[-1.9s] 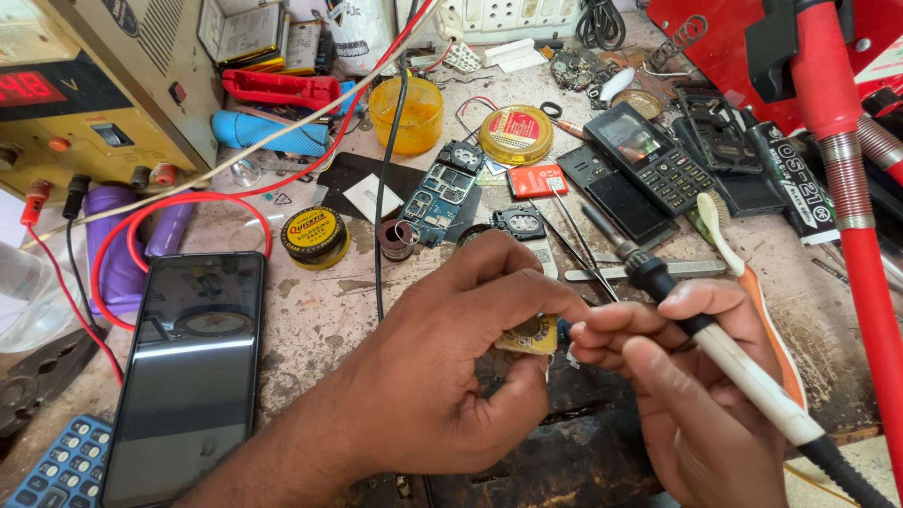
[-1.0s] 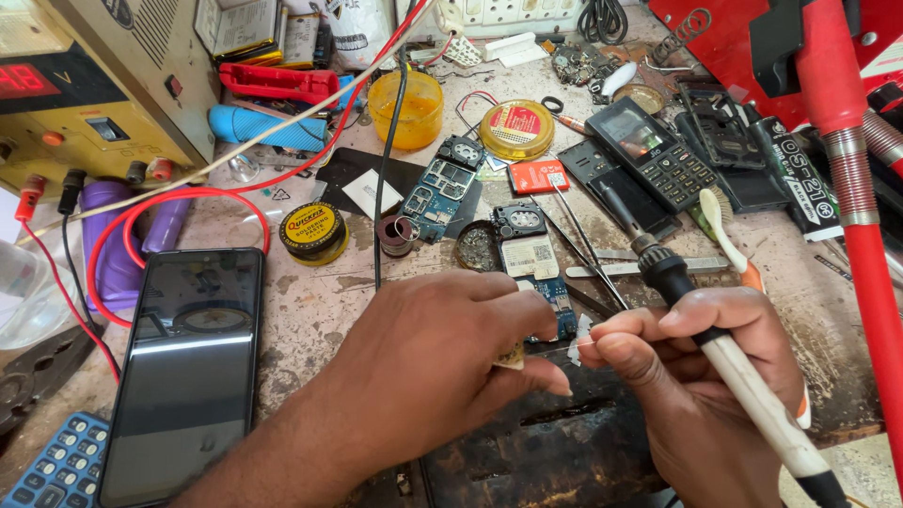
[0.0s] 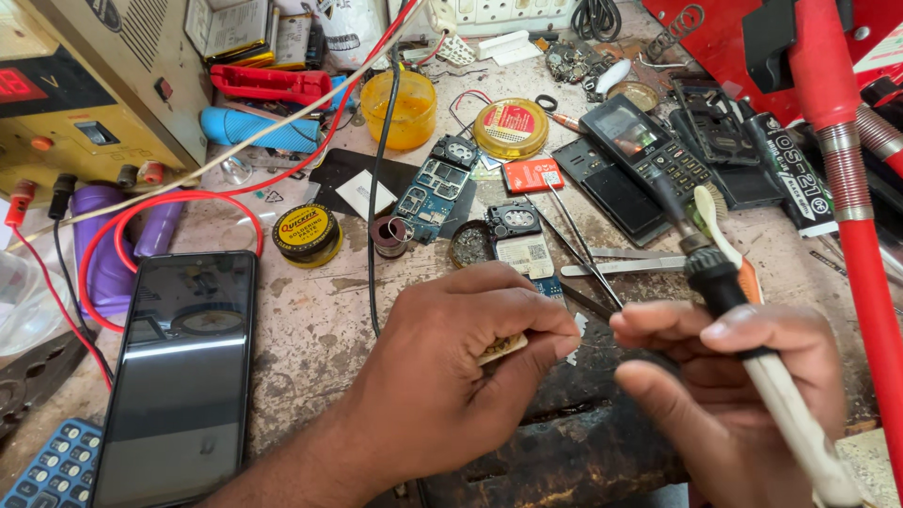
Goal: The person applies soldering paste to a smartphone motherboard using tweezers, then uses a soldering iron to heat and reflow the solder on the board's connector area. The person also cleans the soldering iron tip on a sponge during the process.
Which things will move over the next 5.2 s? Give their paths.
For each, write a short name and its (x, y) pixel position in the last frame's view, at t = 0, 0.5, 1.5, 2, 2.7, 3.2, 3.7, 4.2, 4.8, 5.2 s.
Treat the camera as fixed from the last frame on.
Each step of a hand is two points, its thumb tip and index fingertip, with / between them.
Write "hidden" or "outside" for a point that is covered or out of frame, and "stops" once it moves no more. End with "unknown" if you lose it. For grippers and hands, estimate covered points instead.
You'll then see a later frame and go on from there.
soldering iron with white and black handle: (758, 353) (723, 375) (690, 361) (730, 354) (685, 320) (629, 307) (605, 299) (664, 259) (606, 260) (628, 321)
blue phone motherboard with white QR label: (526, 261) (526, 261) (526, 261) (526, 261) (526, 261) (526, 261) (510, 296) (531, 353) (558, 316) (551, 321)
small yellowish circuit board piece: (502, 347) (513, 358) (514, 356) (515, 355) (473, 305) (471, 307) (474, 306) (484, 324) (472, 307) (472, 312)
dark pointed tweezers: (583, 254) (583, 254) (583, 254) (583, 254) (583, 254) (562, 240) (544, 232) stops
flat silver tweezers: (643, 264) (643, 264) (643, 264) (643, 264) (643, 264) (675, 279) (646, 264) stops
orange and white toothbrush: (749, 282) (749, 282) (749, 282) (749, 282) (749, 282) (749, 282) (749, 282) (749, 282) (736, 299) (730, 306)
left hand: (557, 346)/(563, 331) (578, 380)/(580, 325) (573, 369)/(583, 350) (554, 351)/(565, 335) (514, 307)/(505, 300) (505, 315)/(493, 312) (515, 309)/(503, 309) (508, 335)/(504, 326) (503, 323)/(505, 313) (524, 327)/(518, 316)
right hand: (632, 369)/(718, 330) (621, 372)/(680, 352) (601, 368)/(653, 341) (626, 366)/(687, 326) (618, 329)/(642, 308) (586, 325)/(605, 294) (553, 349)/(581, 297) (620, 302)/(634, 253) (565, 336)/(571, 256) (555, 340)/(589, 317)

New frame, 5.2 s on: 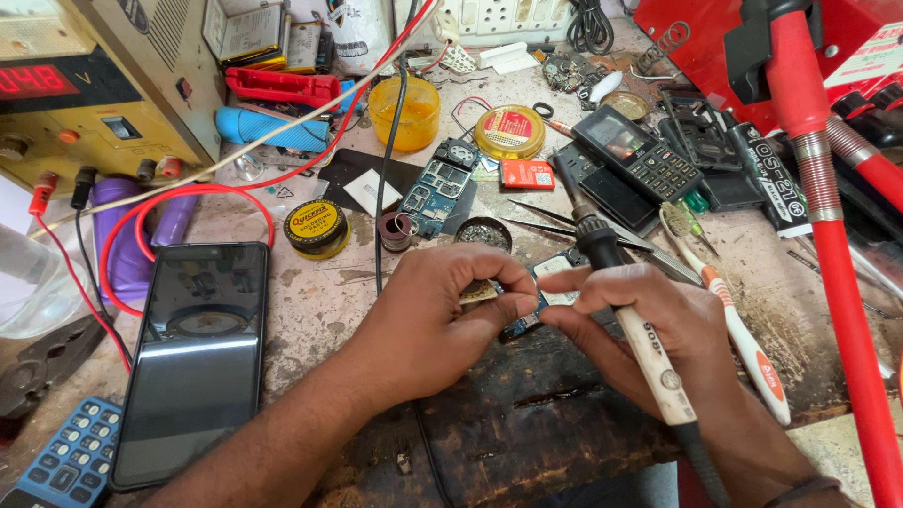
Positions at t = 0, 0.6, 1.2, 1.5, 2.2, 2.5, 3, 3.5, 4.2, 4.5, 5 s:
soldering iron with white and black handle: (622, 301) (600, 283) (588, 282) (567, 288) (578, 270) (589, 272) (597, 281) (599, 292) (593, 292) (594, 290) (613, 297)
blue phone motherboard with white QR label: (553, 284) (538, 283) (527, 267) (530, 282) (540, 288) (546, 284) (555, 281) (555, 283) (552, 278) (551, 278) (541, 280)
small yellowish circuit board piece: (478, 292) (480, 297) (461, 304) (449, 311) (463, 319) (463, 312) (469, 315) (469, 313) stops
left hand: (526, 306)/(520, 296) (511, 305)/(516, 292) (491, 309)/(496, 296) (471, 319)/(465, 312) (482, 330)/(481, 319) (490, 329)/(484, 318) (499, 327)/(490, 316) (499, 325)/(492, 309) (503, 326)/(493, 310) (497, 315)/(491, 313) (506, 315)/(503, 303)
right hand: (555, 319)/(587, 296) (540, 301)/(570, 283) (529, 302)/(557, 283) (530, 323)/(544, 282) (548, 329)/(551, 270) (552, 323)/(560, 266) (551, 322)/(566, 271) (550, 325)/(563, 277) (548, 326)/(562, 277) (547, 330)/(562, 278) (544, 337)/(574, 299)

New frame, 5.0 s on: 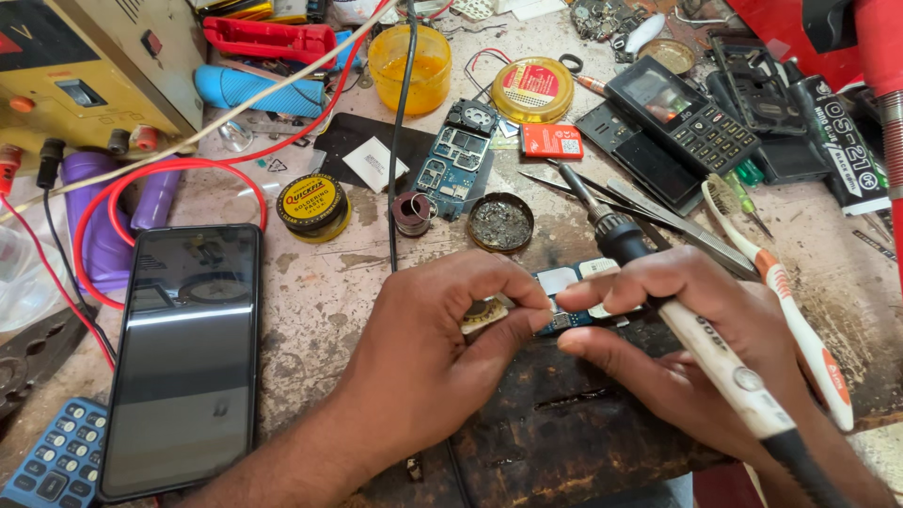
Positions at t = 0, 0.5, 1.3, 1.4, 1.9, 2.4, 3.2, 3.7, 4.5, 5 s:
soldering iron with white and black handle: (665, 301) (670, 290) (630, 287) (607, 305) (580, 346) (654, 330) (688, 323) (662, 335) (671, 320) (826, 332)
blue phone motherboard with white QR label: (584, 289) (579, 284) (581, 296) (564, 314) (556, 307) (564, 299) (549, 273) stops
small yellowish circuit board piece: (484, 313) (487, 327) (481, 329) (478, 332) hidden hidden hidden hidden (516, 403) hidden
left hand: (534, 321)/(530, 307) (552, 347)/(547, 302) (506, 338)/(507, 324) (503, 346)/(506, 330) (491, 349)/(478, 340) (499, 368)/(489, 358) (526, 360)/(518, 361) (545, 373)/(542, 363) (543, 394)/(548, 378) (558, 396)/(541, 385)
right hand: (576, 343)/(616, 302) (595, 314)/(635, 285) (597, 334)/(596, 292) (588, 343)/(574, 311) (523, 378)/(548, 326) (555, 381)/(618, 307) (614, 355)/(651, 316) (583, 388)/(626, 334) (608, 365)/(636, 306) (765, 324)/(772, 275)

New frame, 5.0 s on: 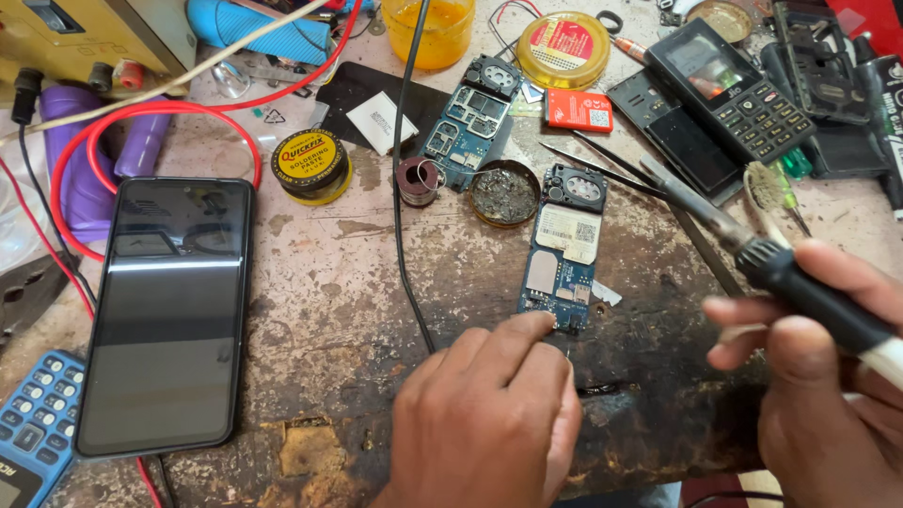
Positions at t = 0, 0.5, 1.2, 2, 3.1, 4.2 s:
soldering iron with white and black handle: (868, 343) (835, 344) (816, 334) (812, 200) (686, 145) (698, 148)
left hand: (565, 384)/(548, 371) (556, 358)/(546, 356) (551, 344)/(542, 346) (546, 356)/(538, 362) (560, 363)/(549, 352) (558, 364)/(545, 355)
right hand: (802, 328)/(813, 276) (844, 370)/(811, 345) (790, 342)/(797, 320) (774, 212)/(765, 218) (664, 194)/(643, 176) (673, 178)/(666, 172)

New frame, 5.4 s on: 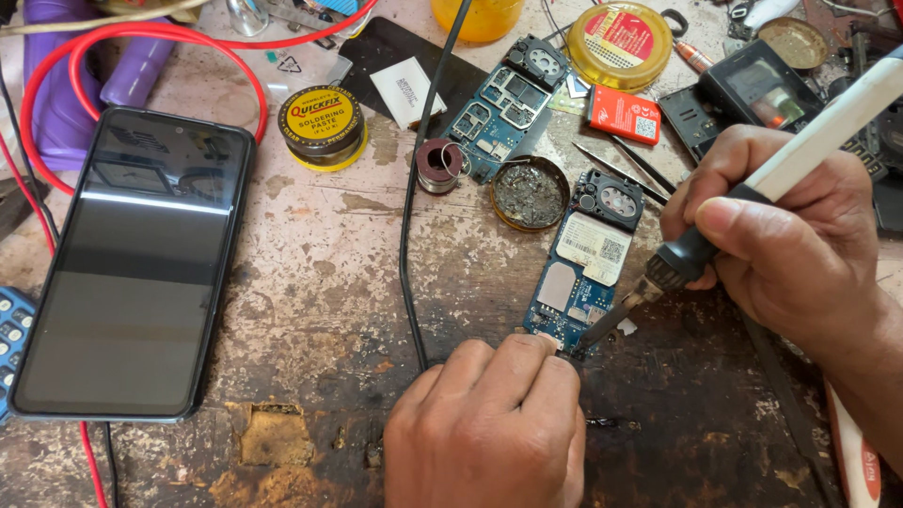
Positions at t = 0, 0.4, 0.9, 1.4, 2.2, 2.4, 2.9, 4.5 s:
soldering iron with white and black handle: (752, 195) (748, 195) (763, 170) (746, 172) (734, 177) stops
right hand: (718, 210)/(702, 215) (716, 211)/(702, 217) (718, 202)/(703, 212) (708, 199)/(692, 206) (699, 207)/(679, 212) stops

